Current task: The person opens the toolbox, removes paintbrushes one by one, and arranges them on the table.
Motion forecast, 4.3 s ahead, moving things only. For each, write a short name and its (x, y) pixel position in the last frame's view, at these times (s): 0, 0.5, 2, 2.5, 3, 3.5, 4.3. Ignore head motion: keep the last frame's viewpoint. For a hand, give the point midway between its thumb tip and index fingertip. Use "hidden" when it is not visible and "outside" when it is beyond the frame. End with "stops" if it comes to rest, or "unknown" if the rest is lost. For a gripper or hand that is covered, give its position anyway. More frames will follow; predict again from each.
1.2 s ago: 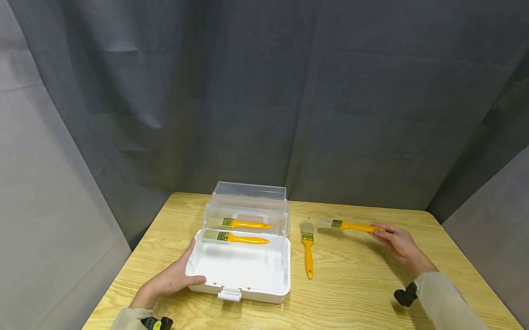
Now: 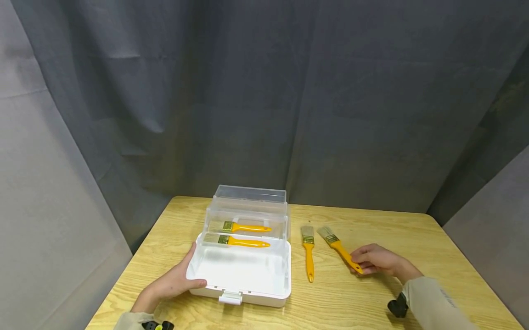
yellow-handled paintbrush: (341, 249) (332, 251) (325, 249) stops
right hand: (356, 255) (342, 258) (335, 254) (317, 238) (295, 226) (276, 226) (265, 228)

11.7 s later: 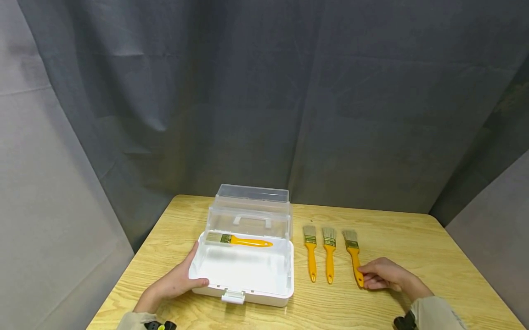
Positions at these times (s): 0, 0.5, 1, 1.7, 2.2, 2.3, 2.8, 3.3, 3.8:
right hand: (363, 269) (359, 261) (332, 243) (286, 235) (271, 236) (269, 237) (266, 240) (264, 239) (269, 233)

